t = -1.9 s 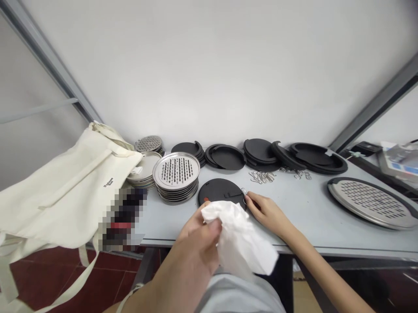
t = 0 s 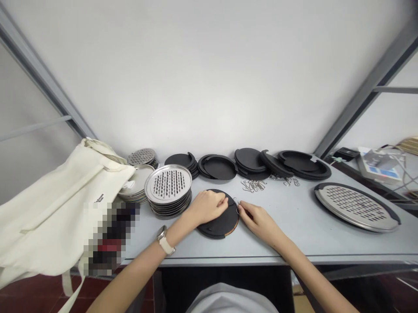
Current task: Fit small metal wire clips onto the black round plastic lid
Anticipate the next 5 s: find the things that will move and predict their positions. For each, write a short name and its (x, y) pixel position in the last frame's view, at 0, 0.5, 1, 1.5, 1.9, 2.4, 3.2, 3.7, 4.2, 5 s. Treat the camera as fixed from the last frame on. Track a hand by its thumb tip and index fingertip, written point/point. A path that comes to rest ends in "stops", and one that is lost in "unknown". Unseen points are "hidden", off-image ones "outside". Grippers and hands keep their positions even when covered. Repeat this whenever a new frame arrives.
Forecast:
left hand: (227, 200)/(220, 208) (231, 207)/(229, 193) (232, 206)/(238, 197) (232, 206)/(237, 199) stops
right hand: (239, 207)/(245, 217) (238, 204)/(243, 214) (239, 205)/(240, 216) (238, 204)/(239, 216) (239, 204)/(241, 217) (236, 207)/(240, 217) (239, 207)/(238, 214) (239, 207)/(236, 211) (240, 207)/(236, 210) (239, 209)/(238, 215)

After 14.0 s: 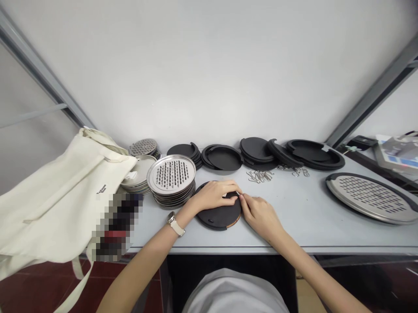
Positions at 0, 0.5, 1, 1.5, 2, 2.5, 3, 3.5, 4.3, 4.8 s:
left hand: (236, 197)/(243, 194) (236, 198)/(245, 193) (236, 197)/(244, 194) (237, 198)/(244, 193) (236, 197)/(243, 194) (236, 198)/(244, 194) (237, 198)/(244, 194) (237, 196)/(244, 196) (236, 197)/(238, 186) (233, 200)/(230, 197)

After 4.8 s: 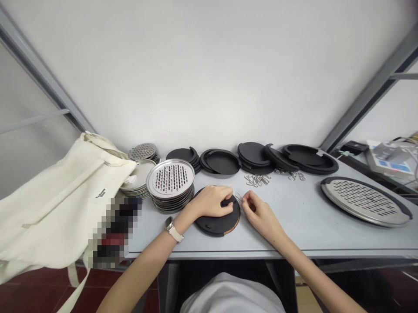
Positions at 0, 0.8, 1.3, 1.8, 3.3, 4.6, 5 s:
left hand: (231, 204)/(228, 201) (234, 204)/(240, 195) stops

